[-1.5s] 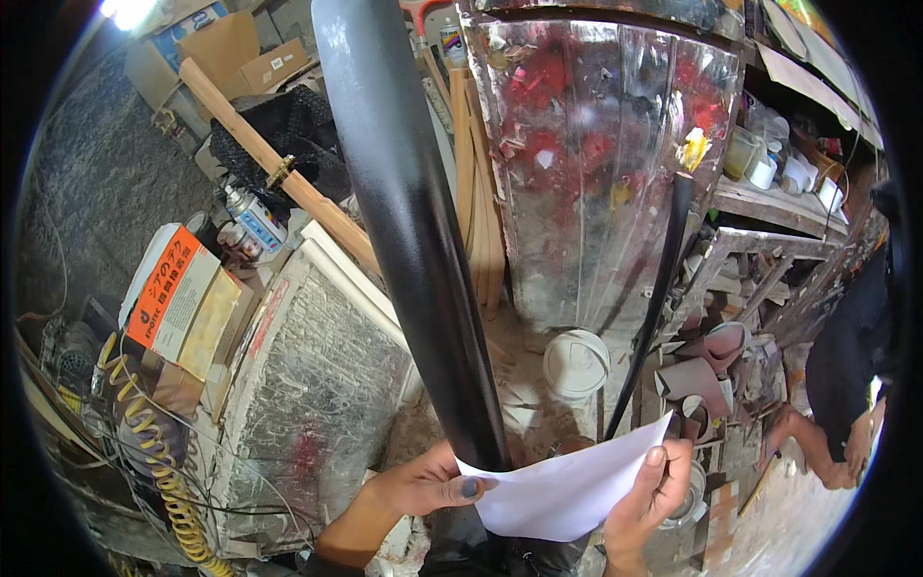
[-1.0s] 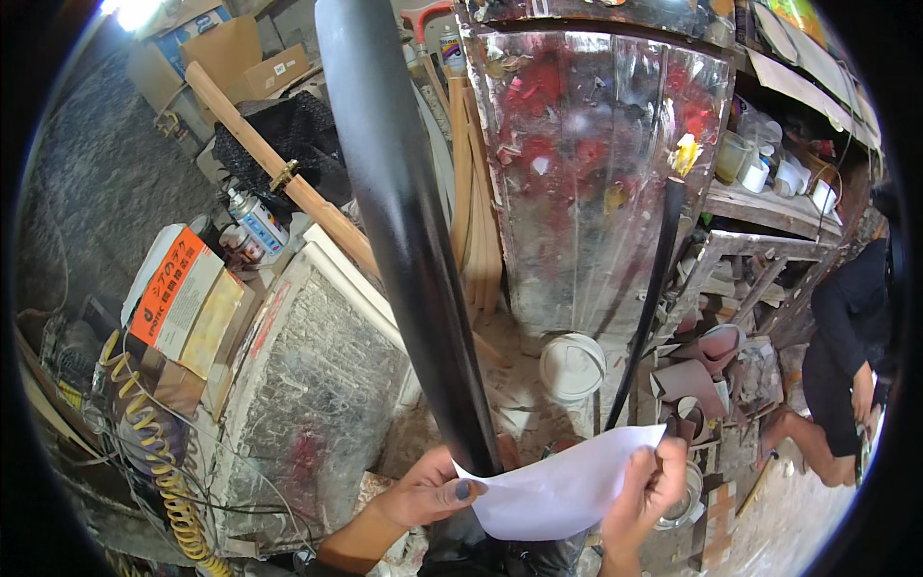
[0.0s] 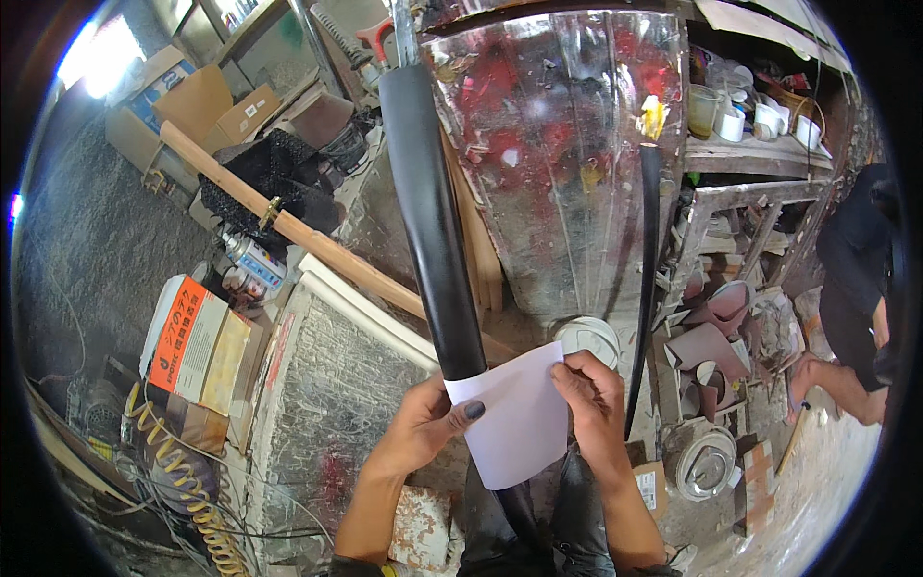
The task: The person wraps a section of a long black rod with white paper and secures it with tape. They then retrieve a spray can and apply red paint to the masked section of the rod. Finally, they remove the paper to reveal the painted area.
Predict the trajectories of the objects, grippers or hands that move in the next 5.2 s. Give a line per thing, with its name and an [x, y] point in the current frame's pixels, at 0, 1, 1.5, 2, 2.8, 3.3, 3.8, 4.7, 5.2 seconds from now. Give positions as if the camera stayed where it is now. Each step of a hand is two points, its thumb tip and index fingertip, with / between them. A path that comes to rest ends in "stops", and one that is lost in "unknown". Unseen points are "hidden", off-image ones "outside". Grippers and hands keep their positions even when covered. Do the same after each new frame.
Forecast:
long black rod (sheathed sword) with metal tang: [456, 325] [460, 332] [461, 347] [465, 342] [478, 288] [500, 190] [393, 235] [273, 298] [357, 304]
white paper sheet: [515, 418] [513, 419] [511, 430] [507, 439] [500, 474] [506, 434] [447, 418] [354, 385] [430, 472]
left hand: [476, 406]/[483, 374] [462, 389]/[480, 362] [486, 397]/[499, 366] [486, 410]/[494, 387] [480, 437]/[532, 440] [528, 457]/[539, 418] [290, 502]/[272, 444] [334, 446]/[319, 380] [403, 421]/[449, 395]
right hand: [553, 370]/[554, 384] [540, 376]/[537, 385] [523, 385]/[525, 395] [519, 400]/[521, 401] [475, 455]/[471, 372] [452, 438]/[433, 354] [224, 502]/[188, 426] [356, 364]/[332, 273] [344, 403]/[346, 318]

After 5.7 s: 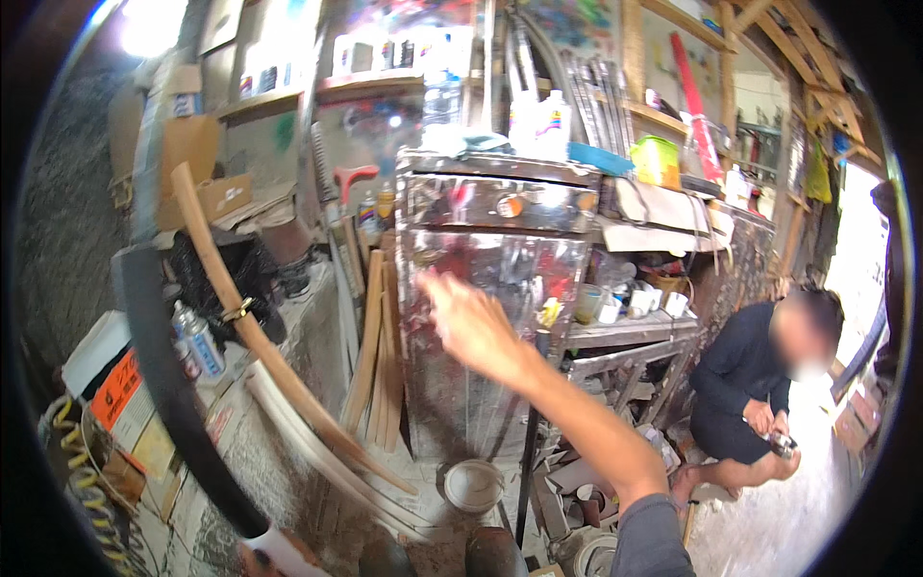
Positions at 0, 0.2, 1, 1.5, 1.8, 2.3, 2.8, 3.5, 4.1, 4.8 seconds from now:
long black rod (sheathed sword) with metal tang: [195, 447] [113, 417] hidden hidden hidden hidden [317, 412] [487, 418] [484, 401] [503, 398]
white paper sheet: [286, 555] hidden hidden hidden hidden hidden [377, 519] [479, 491] [461, 480] [469, 475]
roll of masking tape: hidden hidden hidden hidden hidden hidden [557, 435] [532, 495] [490, 499] [515, 506]
left hand: [334, 491]/[339, 466] [333, 484]/[337, 459] [283, 503]/[296, 476] [298, 515]/[301, 490] [343, 507]/[341, 491] [335, 520]/[336, 510] [368, 498]/[374, 493] [488, 505]/[494, 480] [480, 490]/[488, 467] [478, 484]/[496, 466]
right hand: [433, 318]/[423, 277] [488, 241]/[498, 191] [429, 402]/[429, 407] [586, 379]/[591, 370] [591, 367]/[596, 358] [618, 370]/[624, 365] [560, 434]/[572, 425] [516, 485]/[507, 479] [491, 521]/[508, 501] [530, 544]/[512, 500]

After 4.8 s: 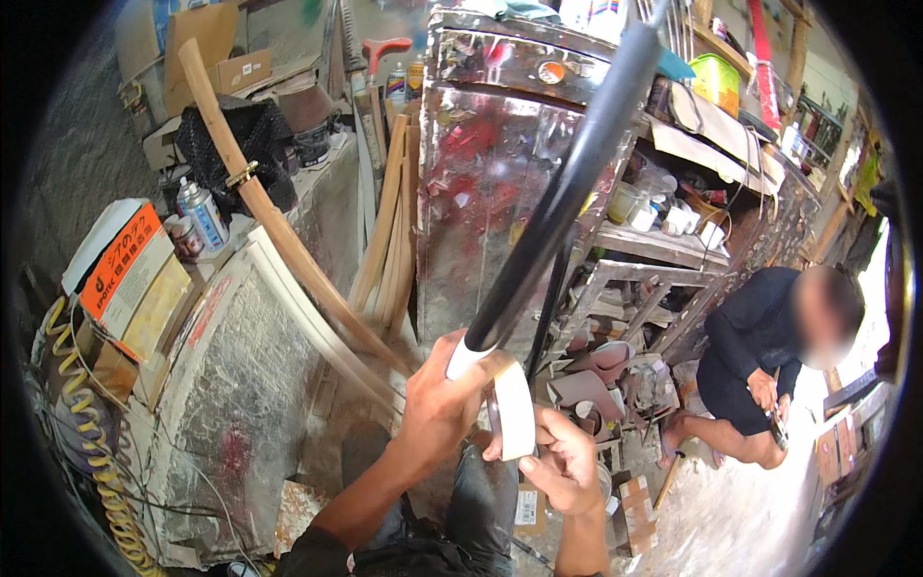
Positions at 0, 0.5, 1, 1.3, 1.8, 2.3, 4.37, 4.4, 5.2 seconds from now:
long black rod (sheathed sword) with metal tang: [519, 274] [530, 285] [518, 243] [539, 252] [511, 283] [494, 308] [554, 309] [556, 308] [506, 331]
white paper sheet: [466, 362] [482, 375] [476, 337] [478, 344] [477, 364] [468, 386] [513, 374] [514, 373] [470, 415]
roll of masking tape: [512, 410] [536, 400] [529, 380] [550, 384] [537, 392] [525, 408] [552, 422] [552, 422] [555, 316]
left hand: [475, 376]/[498, 356] [502, 389]/[516, 368] [499, 347]/[513, 330] [509, 361]/[523, 338] [499, 382]/[517, 349] [489, 401]/[499, 379] [524, 398]/[537, 378] [527, 397]/[541, 377] [484, 388]/[483, 367]
right hand: [520, 462]/[510, 402] [552, 421]/[547, 401] [551, 425]/[539, 394] [561, 408]/[541, 387] [540, 410]/[564, 381] [523, 426]/[541, 380] [593, 466]/[598, 454] [603, 470]/[604, 454] [498, 333]/[536, 309]

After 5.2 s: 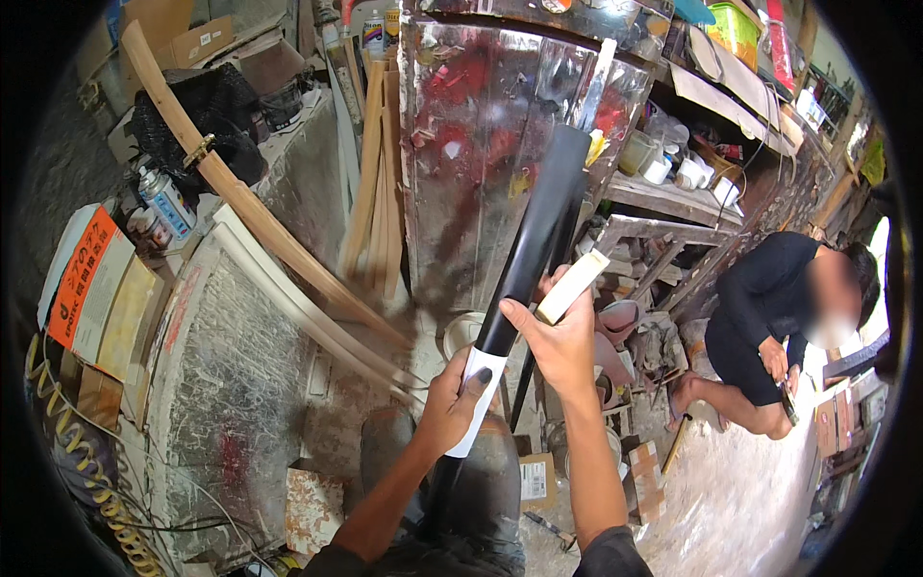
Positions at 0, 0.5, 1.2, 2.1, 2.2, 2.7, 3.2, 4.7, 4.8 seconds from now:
long black rod (sheathed sword) with metal tang: [512, 303] [518, 302] [554, 305] [583, 317] [585, 316] [578, 312] [574, 311] [515, 324] [505, 320]
white paper sheet: [475, 402] [481, 398] [500, 407] [537, 392] [539, 387] [535, 389] [525, 391] [482, 405] [477, 399]
roll of masking tape: [571, 287] [550, 337] [584, 401] [575, 418] [571, 417] [569, 411] [566, 410] [532, 395] [529, 388]
left hand: [490, 372]/[487, 346] [467, 371]/[473, 359] [502, 394]/[495, 381] [537, 426]/[539, 396] [538, 423]/[534, 389] [534, 418]/[524, 371] [534, 412]/[519, 356] [499, 400]/[478, 372] [505, 405]/[484, 378]
right hand: [504, 310]/[547, 279] [487, 358]/[526, 343] [559, 413]/[564, 420] [545, 445]/[558, 439] [546, 445]/[559, 435] [542, 439]/[557, 431] [541, 438]/[554, 430] [509, 388]/[506, 379] [504, 388]/[500, 376]

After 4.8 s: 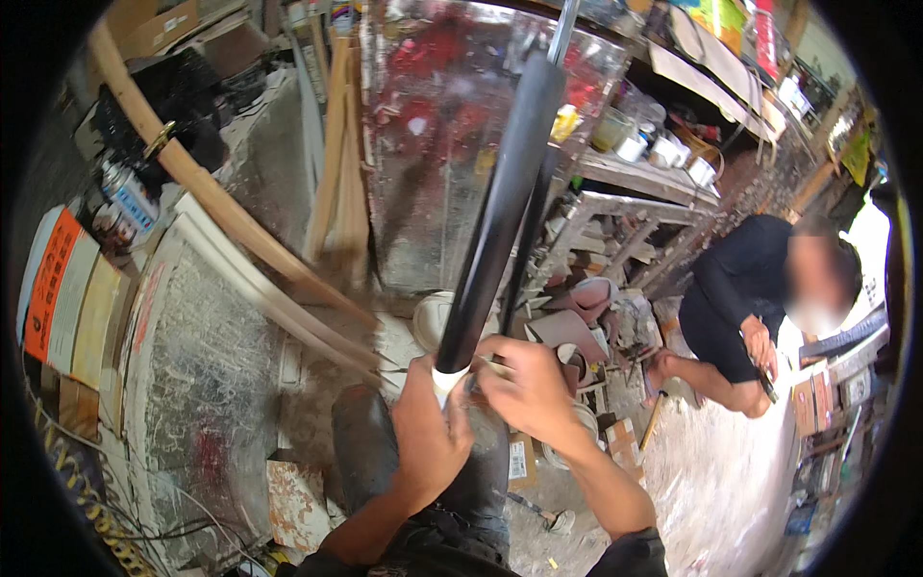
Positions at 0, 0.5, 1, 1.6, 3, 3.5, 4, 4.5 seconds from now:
long black rod (sheathed sword) with metal tang: [473, 303] [387, 288] [365, 285] [332, 276] [416, 291] [408, 280] [383, 297] [352, 311]
white paper sheet: [447, 387] [400, 405] [394, 387] [381, 393] [427, 415] [422, 404] [411, 410] [405, 421]
roll of masking tape: [500, 371] [497, 363] [595, 254] [639, 211] [603, 276] [503, 353] [492, 355] [490, 363]
left hand: [476, 392]/[453, 364] [423, 381]/[410, 331] [370, 359]/[403, 332] [358, 333]/[367, 337] [418, 386]/[444, 345] [406, 359]/[402, 322] [417, 389]/[405, 366] [407, 410]/[392, 374]
right hand: [475, 372]/[471, 359] [487, 369]/[494, 342] [581, 286]/[594, 275] [629, 235]/[634, 228] [609, 278]/[598, 268] [424, 370]/[461, 362] [433, 368]/[460, 365] [427, 381]/[450, 375]

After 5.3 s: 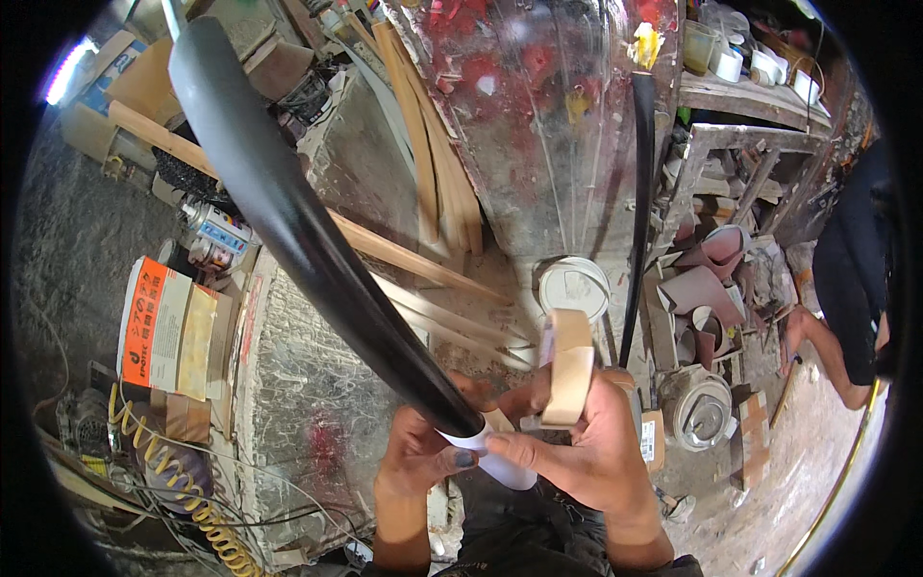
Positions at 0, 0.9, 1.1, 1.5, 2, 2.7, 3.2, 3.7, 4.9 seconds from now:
long black rod (sheathed sword) with metal tang: [387, 346] [412, 312] [420, 309] [438, 293] [483, 269] [389, 265] [289, 328] [297, 256] [278, 234]
white paper sheet: [495, 453] [493, 425] [496, 422] [491, 392] [527, 387] [463, 397] [394, 428] [365, 339] [339, 333]
roll of masking tape: [565, 368] [594, 344] [601, 359] [587, 387] [600, 386] [731, 189] hidden hidden hidden
left hand: [464, 463]/[468, 401] [473, 418]/[477, 373] [478, 415]/[481, 366] [492, 397]/[488, 347] [494, 365]/[515, 322] [403, 355]/[438, 326] [348, 419]/[384, 383] [298, 290]/[318, 259] [292, 271]/[306, 280]
right hand: [493, 441]/[524, 414] [515, 402]/[538, 399] [520, 405]/[539, 412] [509, 408]/[525, 430] [538, 400]/[545, 406] [733, 205]/[732, 203] [712, 162]/[713, 162] [516, 458]/[524, 418] [499, 460]/[499, 464]

